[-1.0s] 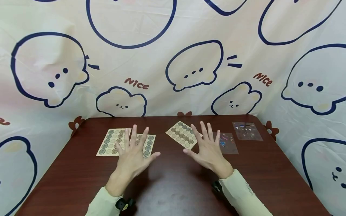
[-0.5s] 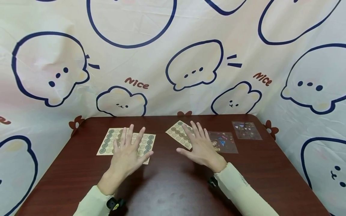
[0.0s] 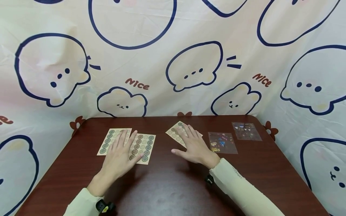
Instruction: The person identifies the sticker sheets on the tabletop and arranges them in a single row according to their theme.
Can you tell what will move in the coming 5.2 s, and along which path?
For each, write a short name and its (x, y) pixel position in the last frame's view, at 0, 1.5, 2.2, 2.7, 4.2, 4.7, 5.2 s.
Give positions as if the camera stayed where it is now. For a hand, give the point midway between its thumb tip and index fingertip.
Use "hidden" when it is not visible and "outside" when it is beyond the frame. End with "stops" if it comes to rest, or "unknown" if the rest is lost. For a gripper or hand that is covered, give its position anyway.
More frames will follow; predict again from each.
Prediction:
cream sheet of round stickers: (115, 142) (115, 142) (115, 142) (116, 141) (108, 155) (109, 158) (109, 158)
left hand: (136, 142) (109, 142) (105, 141) (102, 142) (98, 156) (98, 159) (98, 159)
right hand: (170, 138) (148, 139) (139, 141) (133, 145) (116, 161) (114, 163) (115, 164)

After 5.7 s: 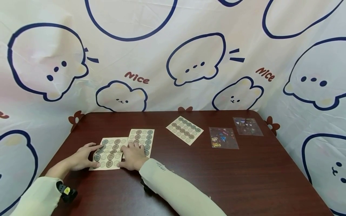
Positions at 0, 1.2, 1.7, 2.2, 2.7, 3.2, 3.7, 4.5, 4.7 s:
cream sheet of round stickers: (109, 153) (113, 147) (115, 144) (114, 145) (114, 150) (114, 154) (115, 161) (114, 171) (114, 173)
left hand: (98, 155) (102, 150) (103, 146) (102, 145) (102, 148) (101, 151) (102, 157) (102, 165) (102, 167)
right hand: (115, 158) (119, 150) (120, 140) (120, 142) (120, 146) (121, 151) (122, 157) (123, 169) (122, 171)

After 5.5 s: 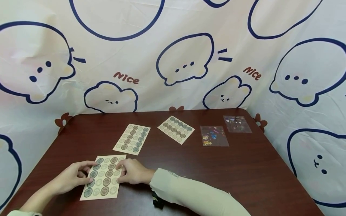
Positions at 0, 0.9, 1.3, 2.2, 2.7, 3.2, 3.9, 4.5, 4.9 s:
left hand: (92, 171) (93, 173) (93, 173) (94, 173) (94, 169) (97, 158) (109, 147) (114, 143) (116, 141)
right hand: (113, 176) (113, 174) (113, 175) (112, 176) (112, 175) (115, 167) (126, 156) (130, 153) (131, 149)

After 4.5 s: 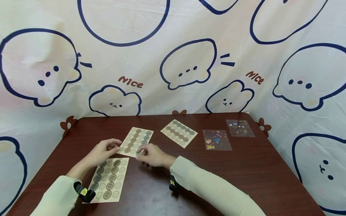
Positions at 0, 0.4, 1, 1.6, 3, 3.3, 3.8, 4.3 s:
left hand: (118, 146) (119, 144) (121, 141) (124, 141) (126, 143) stops
right hand: (133, 156) (134, 152) (137, 147) (139, 145) stops

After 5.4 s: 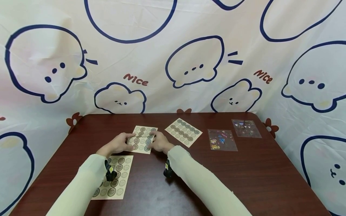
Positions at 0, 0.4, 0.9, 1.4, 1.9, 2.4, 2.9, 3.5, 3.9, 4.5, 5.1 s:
cream sheet of round stickers: (142, 140) (141, 138) (141, 140) (142, 139) (144, 139) (143, 143) (144, 144) (144, 147) (146, 151) (147, 157) (147, 163)
left hand: (132, 141) (131, 141) (132, 140) (133, 138) (133, 137) (132, 140) (132, 141) (132, 145) (133, 148) (134, 154) (135, 160)
right hand: (145, 140) (144, 138) (144, 136) (145, 135) (147, 135) (146, 139) (147, 141) (148, 144) (150, 148) (151, 154) (153, 161)

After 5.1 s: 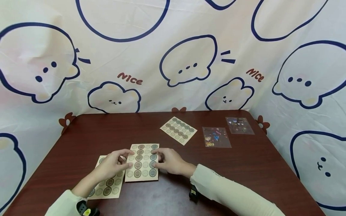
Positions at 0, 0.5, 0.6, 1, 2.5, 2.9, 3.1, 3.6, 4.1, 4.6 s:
cream sheet of round stickers: (143, 162) (144, 169) (144, 170) (144, 171) (143, 174) stops
left hand: (131, 160) (132, 167) (132, 168) (132, 169) (132, 172) stops
right hand: (148, 159) (150, 166) (150, 167) (150, 168) (149, 172) stops

